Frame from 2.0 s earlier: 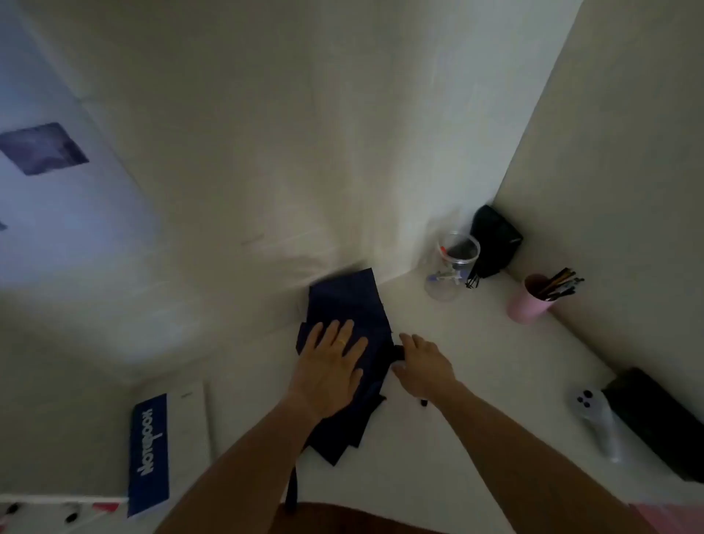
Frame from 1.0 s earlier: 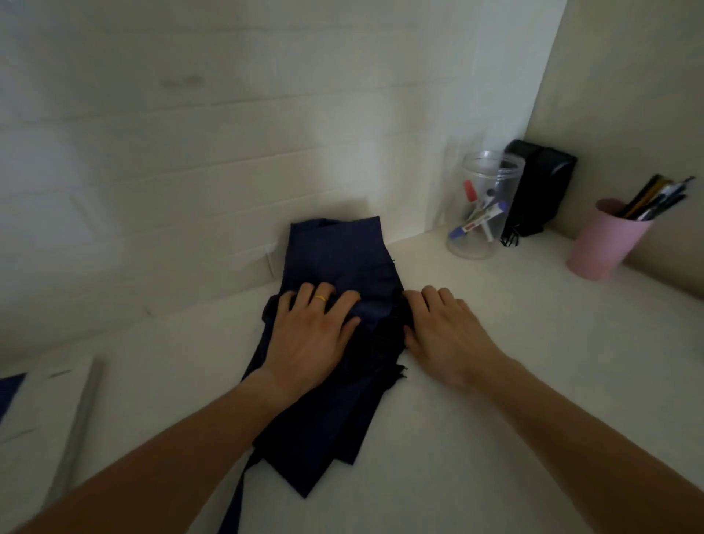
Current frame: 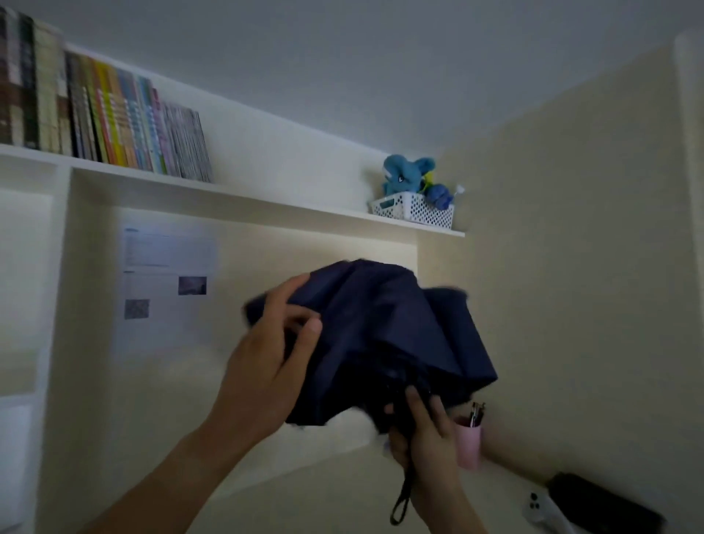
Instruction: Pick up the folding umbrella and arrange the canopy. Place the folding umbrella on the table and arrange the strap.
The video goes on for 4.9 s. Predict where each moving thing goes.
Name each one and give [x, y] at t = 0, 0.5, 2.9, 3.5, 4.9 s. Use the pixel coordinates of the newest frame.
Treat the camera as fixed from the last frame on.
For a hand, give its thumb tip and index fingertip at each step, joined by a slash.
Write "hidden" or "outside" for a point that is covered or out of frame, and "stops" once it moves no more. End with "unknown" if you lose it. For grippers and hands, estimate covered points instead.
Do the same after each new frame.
navy blue folding umbrella: [374, 336] [403, 320] [344, 517] [321, 492] [286, 494]
left hand: [313, 318]/[309, 278] [258, 301]/[264, 288] [315, 482]/[310, 482] [303, 482]/[302, 481] [257, 484]/[298, 494]
right hand: [411, 391]/[417, 387] [414, 384]/[414, 376] outside [322, 523]/outside [315, 488]/[315, 500]

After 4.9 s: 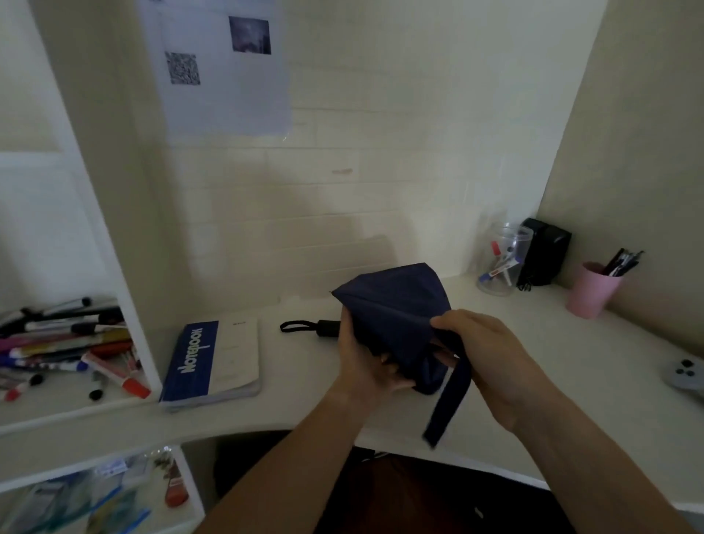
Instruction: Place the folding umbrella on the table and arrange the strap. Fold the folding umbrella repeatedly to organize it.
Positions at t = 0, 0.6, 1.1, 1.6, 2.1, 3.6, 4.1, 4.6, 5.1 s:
navy blue folding umbrella: [396, 322] [406, 306] [397, 333] [390, 331] [391, 326] [394, 332] [391, 332] stops
left hand: [352, 301]/[396, 316] [389, 323]/[398, 349] [373, 417]/[370, 422] [356, 424]/[350, 431] [372, 402]/[376, 373] [374, 296]/[374, 304] [361, 304]/[360, 316] [344, 373]/[333, 397] [336, 365]/[329, 397]
right hand: [432, 320]/[430, 333] [417, 373]/[413, 386] [425, 499]/[403, 495] [392, 397]/[387, 382] [382, 398]/[378, 372] [428, 331]/[432, 325] [416, 352]/[420, 340] [407, 392]/[406, 362] [397, 392]/[396, 370]

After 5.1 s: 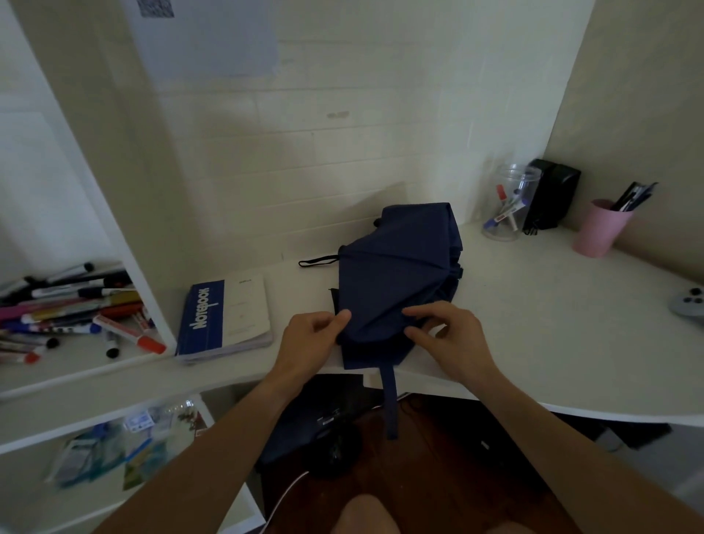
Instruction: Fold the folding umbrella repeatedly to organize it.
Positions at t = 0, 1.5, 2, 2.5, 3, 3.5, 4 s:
navy blue folding umbrella: [397, 277] [394, 288] [393, 291] [395, 292] [396, 289] [391, 288] [398, 285]
left hand: [346, 309]/[341, 340] [351, 361]/[340, 369] [345, 366]/[336, 374] [377, 353]/[389, 326] [368, 360]/[382, 327] [369, 360]/[382, 326] [367, 363]/[375, 329]
right hand: [408, 331]/[406, 310] [417, 364]/[412, 354] [415, 370]/[410, 367] [405, 368]/[406, 367] [407, 366]/[401, 326] [413, 247]/[420, 245] [418, 345]/[426, 302]

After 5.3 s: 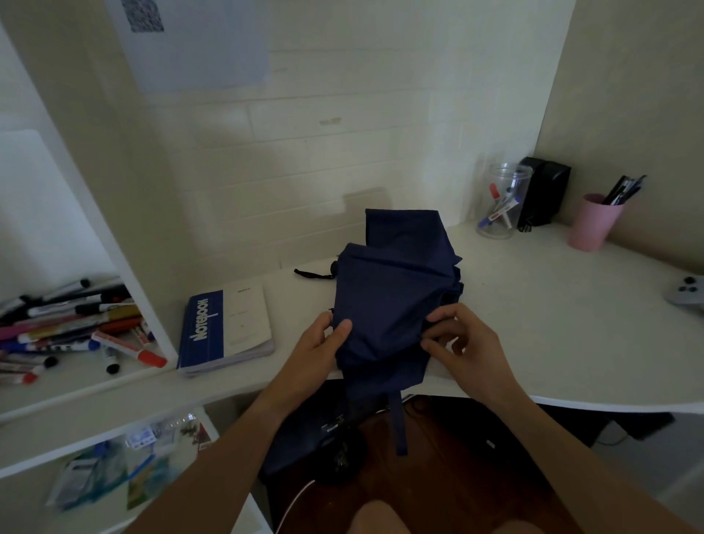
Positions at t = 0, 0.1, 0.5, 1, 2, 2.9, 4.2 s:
left hand: [348, 320]/[353, 331] [345, 323]/[347, 342] [347, 333]/[350, 349] [351, 344]/[337, 375] [352, 357]/[342, 371] [383, 355]/[393, 323] [353, 247]/[346, 265]
right hand: [423, 345]/[429, 326] [432, 343]/[434, 334] [423, 361]/[432, 356] [430, 352]/[437, 348] [416, 366]/[421, 355] [405, 335]/[398, 323] [408, 356]/[415, 357]

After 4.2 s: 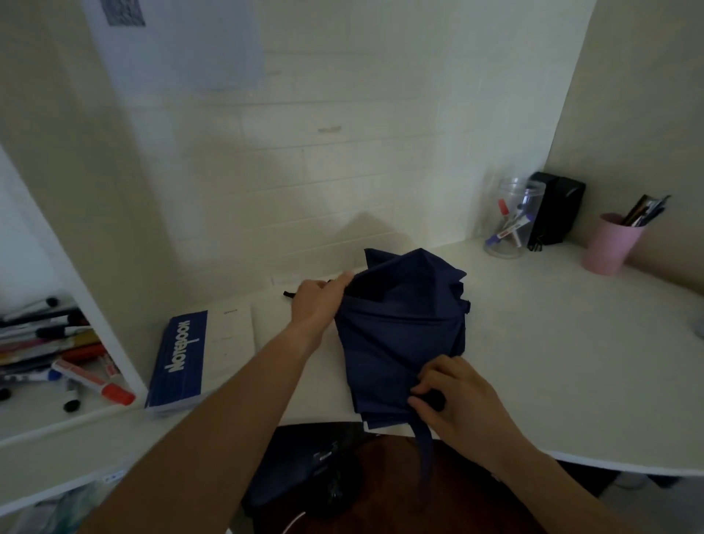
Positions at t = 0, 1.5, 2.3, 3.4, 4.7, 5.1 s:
navy blue folding umbrella: [403, 328] [407, 329] [407, 336] [411, 344] [404, 335] [400, 343]
left hand: [351, 270]/[344, 289] [372, 328]/[382, 333] [376, 364]/[383, 366] [383, 371]/[363, 356] [380, 407]/[390, 360] [380, 408]/[388, 360]
right hand: [412, 400]/[419, 400] [438, 335]/[438, 344] [450, 364]/[458, 389] [443, 410]/[429, 369] [443, 289]/[456, 304] [449, 339]/[460, 336]

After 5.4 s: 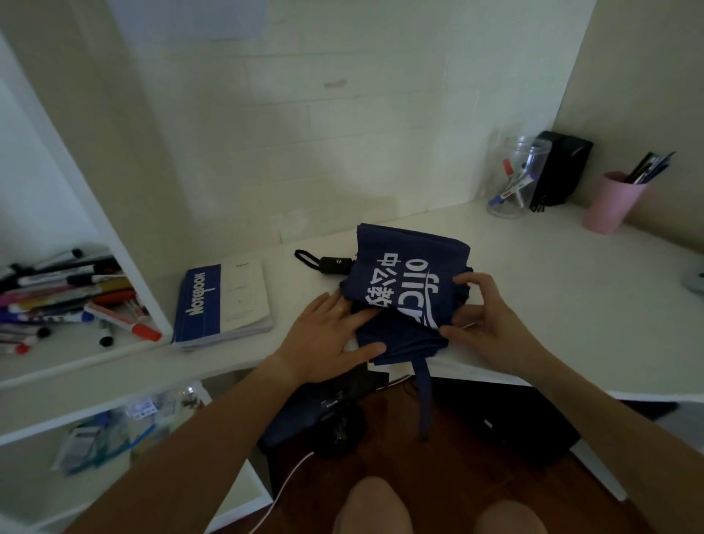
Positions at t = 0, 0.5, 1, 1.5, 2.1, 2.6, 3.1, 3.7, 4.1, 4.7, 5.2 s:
left hand: [381, 345]/[382, 302] [387, 327]/[354, 277] [392, 328]/[366, 283] [380, 332]/[379, 303] [331, 269]/[331, 278] [376, 286]/[375, 292] [369, 276]/[375, 274] [367, 305]/[346, 278] [371, 327]/[373, 307] [369, 329]/[378, 308] [371, 332]/[381, 313]
right hand: [444, 334]/[455, 289] [449, 323]/[448, 309] [450, 338]/[458, 327] [449, 321]/[453, 291] [461, 325]/[450, 320] [455, 326]/[447, 310] [451, 330]/[446, 317] [444, 347]/[439, 336] [452, 351]/[449, 334] [459, 300]/[466, 293] [465, 285]/[464, 280]

